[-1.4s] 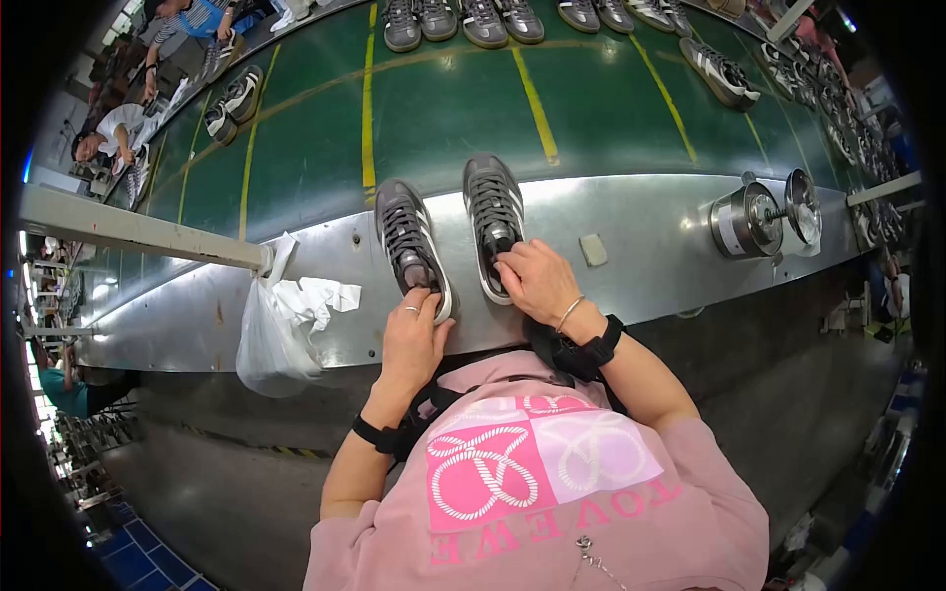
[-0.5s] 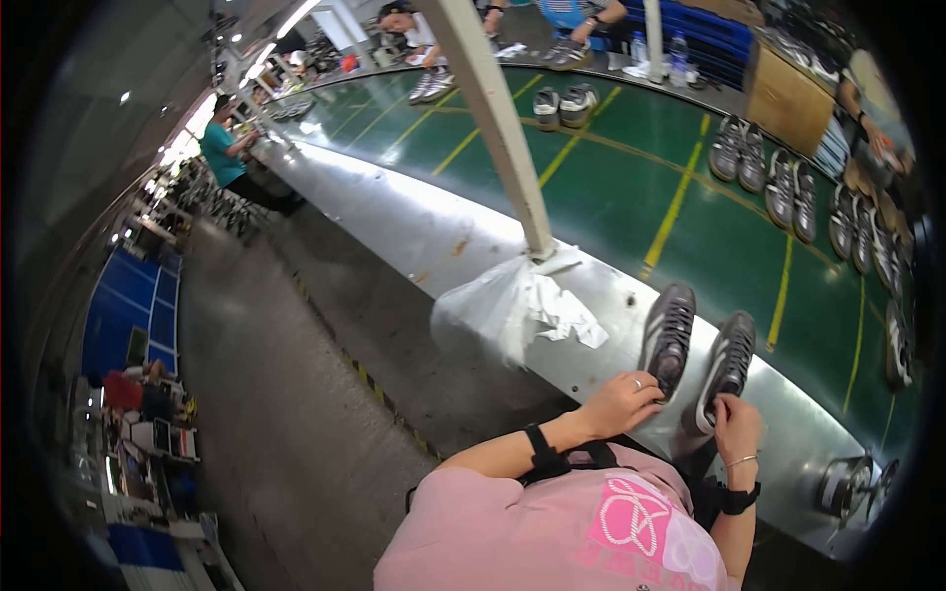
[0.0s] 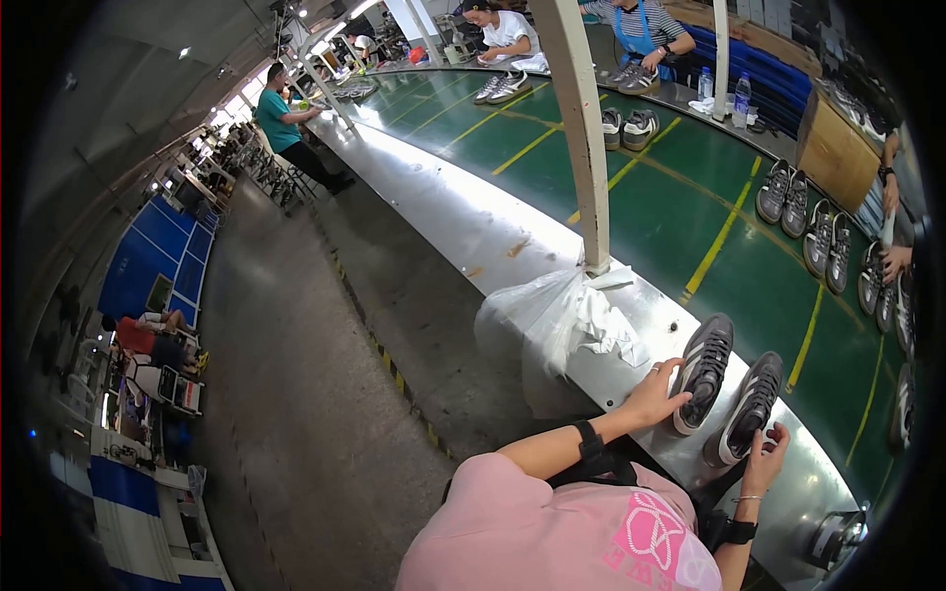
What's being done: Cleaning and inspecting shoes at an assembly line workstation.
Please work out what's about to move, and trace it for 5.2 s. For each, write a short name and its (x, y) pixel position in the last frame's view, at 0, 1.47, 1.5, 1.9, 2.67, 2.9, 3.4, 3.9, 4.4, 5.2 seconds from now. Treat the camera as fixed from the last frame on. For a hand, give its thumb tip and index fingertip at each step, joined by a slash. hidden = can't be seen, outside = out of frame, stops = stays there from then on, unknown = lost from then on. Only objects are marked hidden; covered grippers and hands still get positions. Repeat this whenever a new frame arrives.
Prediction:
grey sneaker with white stripes: (701, 372) (745, 344) (746, 344) (740, 357) (729, 372) (730, 372) (715, 366) (701, 354) (695, 359) (646, 144)
grey sneaker with white stripes: (749, 408) (791, 383) (792, 383) (780, 394) (761, 406) (761, 405) (736, 400) (728, 399) (721, 403) (679, 153)
left hand: (686, 397)/(678, 360) (700, 410)/(713, 345) (698, 410)/(712, 345) (689, 395)/(710, 351) (694, 391)/(709, 361) (695, 389)/(710, 360) (694, 384)/(697, 359) (705, 412)/(722, 372) (698, 406)/(717, 373) (738, 177)/(728, 155)
right hand: (760, 435)/(778, 421) (754, 459)/(792, 419) (754, 460)/(792, 420) (765, 458)/(794, 420) (766, 441)/(784, 411) (763, 440)/(783, 410) (727, 463)/(735, 440) (734, 445)/(733, 439) (733, 451)/(731, 446) (728, 463)/(729, 458)

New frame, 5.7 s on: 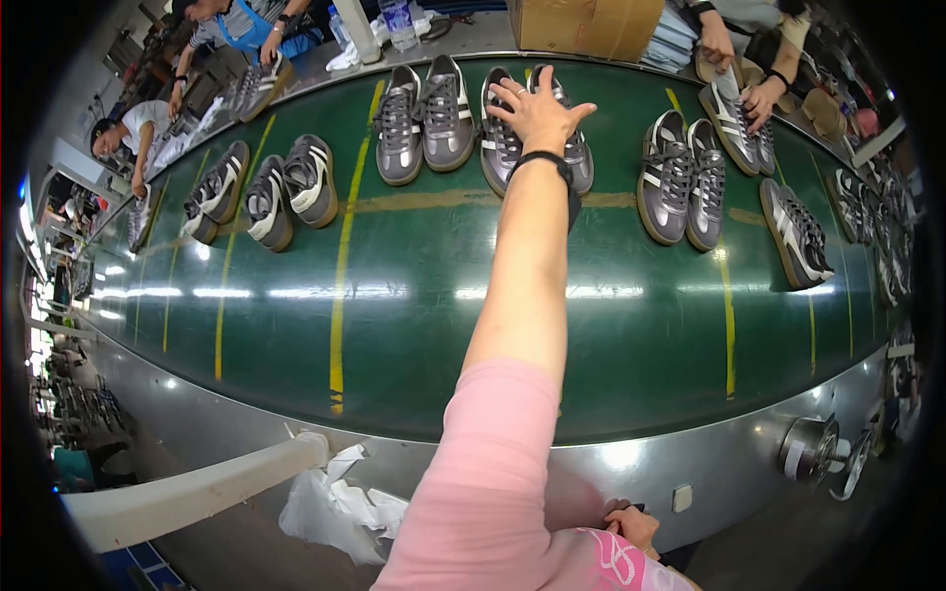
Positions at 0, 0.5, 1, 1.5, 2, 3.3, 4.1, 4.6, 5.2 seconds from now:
grey sneaker with white stripes: (501, 136) (518, 126) (641, 292) (567, 490) (527, 449) (676, 512) (685, 516) (679, 513) (674, 514)
grey sneaker with white stripes: (571, 148) (580, 130) (669, 384) (557, 560) (575, 560) stops
small white wiping cloth: hidden hidden hidden hidden (857, 460) (852, 444) hidden hidden (655, 506)
left hand: (591, 110)/(543, 68) (593, 128)/(559, 93) (612, 402)/(622, 381) (561, 570)/(571, 554) (530, 393)/(512, 369) (695, 458)/(680, 454) (730, 483)/(728, 487) (725, 480)/(719, 485) (712, 479)/(699, 475)
right hand: (612, 519)/(608, 518) (619, 519)/(617, 518) (630, 503)/(627, 504) (634, 496)/(628, 493) (856, 460)/(863, 452) (852, 436)/(856, 427) (645, 489)/(639, 483) (645, 485)/(642, 477) (665, 498)/(655, 496)

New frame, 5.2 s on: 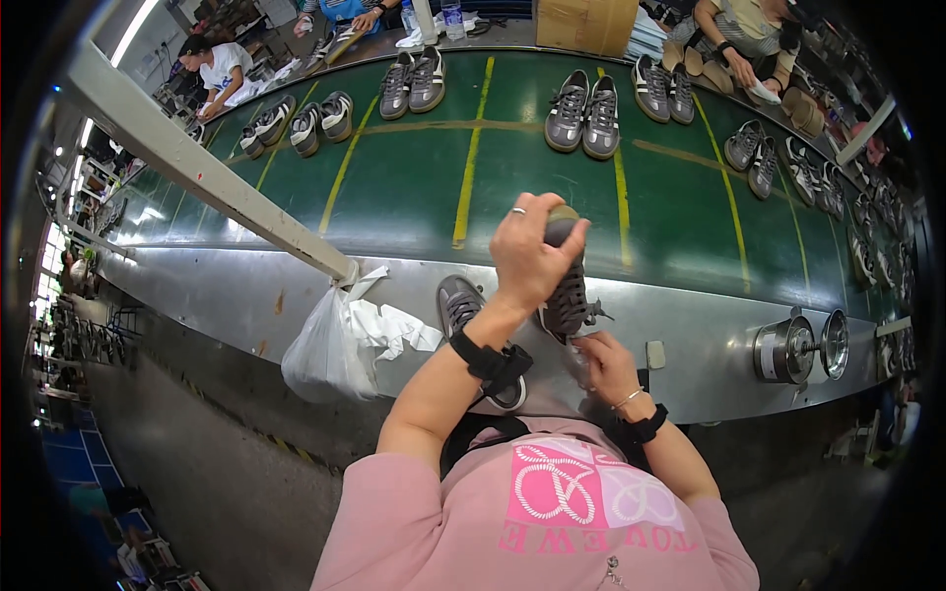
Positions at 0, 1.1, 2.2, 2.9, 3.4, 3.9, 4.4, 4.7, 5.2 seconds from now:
grey sneaker with white stripes: (563, 281) (589, 333) stops
grey sneaker with white stripes: (476, 337) (490, 340) (668, 235) (653, 234) (658, 230) (661, 224) (586, 229) (536, 267) (528, 310)
small white wiping cloth: (579, 359) (638, 355) hidden hidden hidden (597, 330) (690, 344) (711, 352) (698, 358)
left hand: (581, 223)/(558, 204) (478, 286)/(458, 274) (643, 181)/(608, 153) (653, 187)/(625, 154) (653, 186)/(625, 153) (639, 184)/(610, 153) (512, 151)/(499, 152) (491, 186)/(490, 192) (516, 290)/(501, 256)
right hand: (590, 352)/(578, 344) (645, 352)/(642, 341) (608, 322)/(601, 312) (587, 322)/(581, 317) (588, 321)/(583, 317) (608, 336)/(596, 324) (699, 352)/(697, 341) (720, 353)/(720, 343) (619, 359)/(620, 346)

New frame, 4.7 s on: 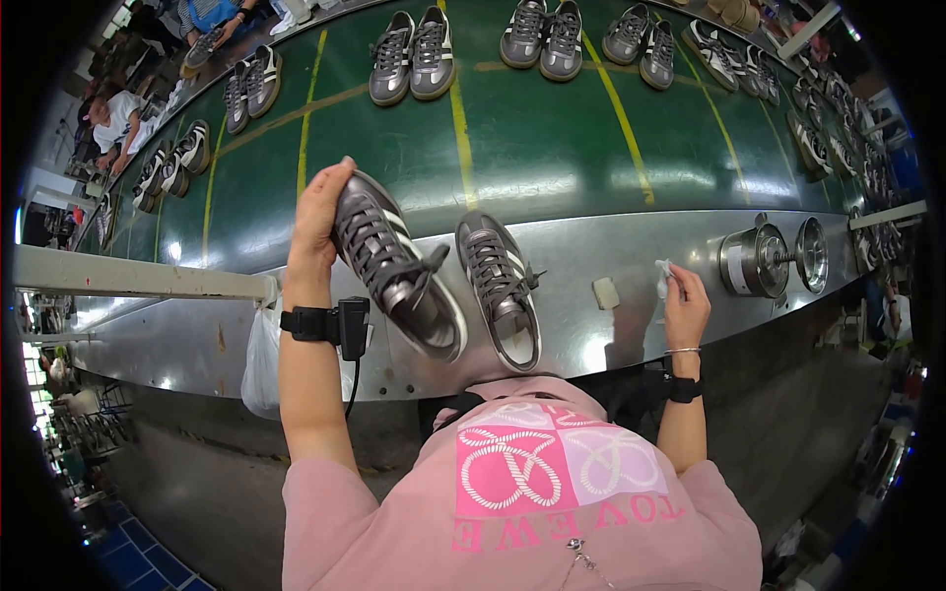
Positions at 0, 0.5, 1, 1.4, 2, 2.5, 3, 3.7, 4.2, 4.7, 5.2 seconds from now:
grey sneaker with white stripes: (498, 290) (498, 290) (496, 287) (498, 286) (494, 282) (494, 280) (497, 281) (502, 284) (510, 269) (543, 219) (545, 220)
grey sneaker with white stripes: (395, 266) (416, 303) (417, 300) (420, 297) (417, 297) (418, 295) (426, 291) (438, 287) (460, 266) (470, 222) (467, 225)
left hand: (352, 166)/(358, 170) (419, 264)/(396, 230) (427, 335)/(438, 312) (418, 351)/(432, 333) (426, 368)/(427, 344) (433, 365)/(432, 352) (444, 356)/(440, 332) (432, 329)/(410, 284) (435, 284)/(429, 264) (434, 247)/(437, 231) (434, 247)/(435, 233)
right hand: (673, 280)/(672, 268) (553, 312)/(552, 295) (524, 314)/(526, 282) (517, 313)/(517, 279) (530, 328)/(525, 315) (512, 353)/(509, 335) (528, 339)/(517, 334) (546, 318)/(539, 289) (551, 295)/(545, 274) (573, 254)/(562, 226) (574, 254)/(561, 227)

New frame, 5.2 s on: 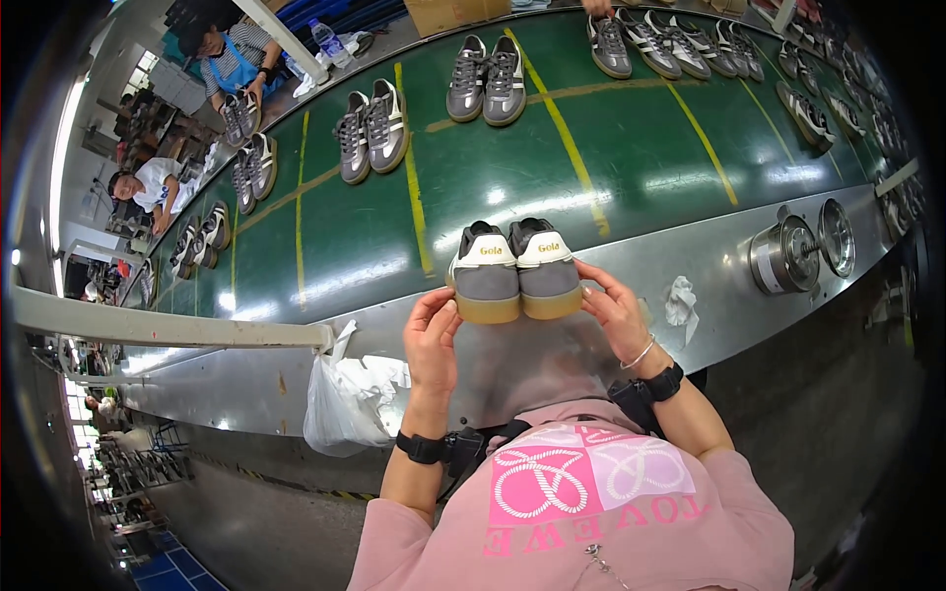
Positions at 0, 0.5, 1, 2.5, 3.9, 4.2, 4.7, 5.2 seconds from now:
grey sneaker with white stripes: (544, 269) (550, 272) (553, 285) (601, 343) (658, 407) (668, 403) (679, 397) (692, 385)
grey sneaker with white stripes: (485, 272) (489, 281) (494, 306) (503, 300) stops
small grey-beige rubber eraser block: hidden hidden hidden (651, 305) (738, 379) (725, 395) (739, 375) (747, 365)
left hand: (448, 304)/(448, 289) (451, 304)/(453, 296) (464, 308)/(469, 310) (598, 376)/(597, 343) (646, 438)/(668, 383) (664, 433)/(673, 385) (676, 426)/(686, 380) (696, 413)/(703, 369)
right hand: (586, 291)/(571, 264) (592, 290)/(575, 265) (597, 300)/(577, 276) (645, 318)/(655, 284) (709, 396)/(716, 366) (698, 415)/(704, 391) (710, 390)/(720, 371) (722, 387)/(732, 364)

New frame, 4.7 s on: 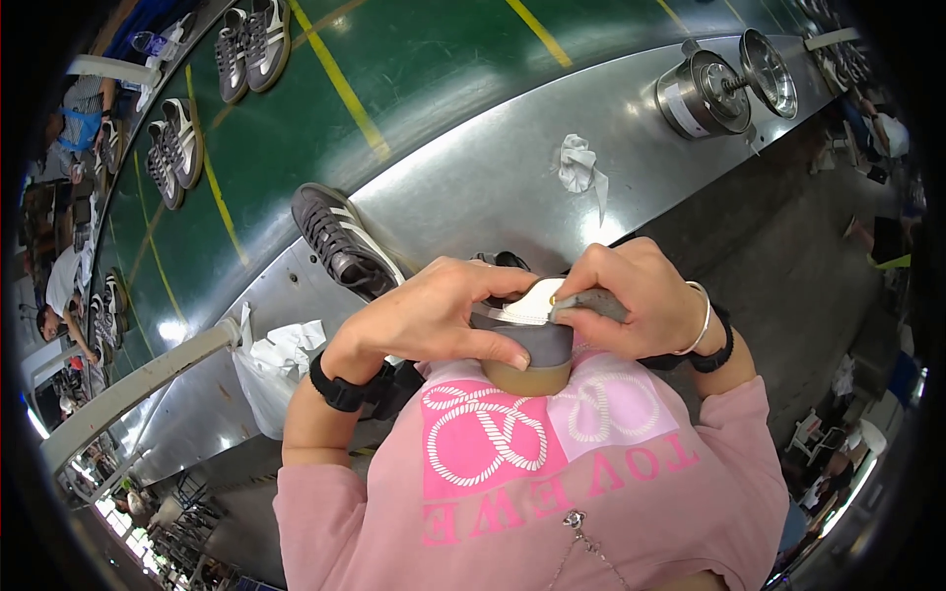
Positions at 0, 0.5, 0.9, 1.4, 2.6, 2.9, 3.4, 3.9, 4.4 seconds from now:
grey sneaker with white stripes: (525, 328) (534, 317) (541, 312) (543, 310) (555, 298) (556, 295) (543, 288) (468, 249) (424, 191)
small grey-beige rubber eraser block: (591, 304) (603, 292) (601, 284) (582, 276) (602, 255) (628, 251) (631, 201) (560, 189) hidden
left hand: (523, 371)/(537, 299) (541, 357)/(554, 284) (547, 350)/(558, 278) (548, 349)/(560, 276) (562, 334)/(578, 259) (558, 335)/(575, 255) (538, 323)/(555, 247) (455, 294)/(441, 226) (460, 292)/(459, 269)
right hand: (564, 316)/(570, 292) (581, 311)/(588, 279) (579, 304)/(580, 272) (564, 295)/(565, 263) (584, 275)/(586, 245) (612, 273)/(608, 244) (612, 216)/(609, 191) (545, 186)/(550, 178) (527, 177)/(536, 166)

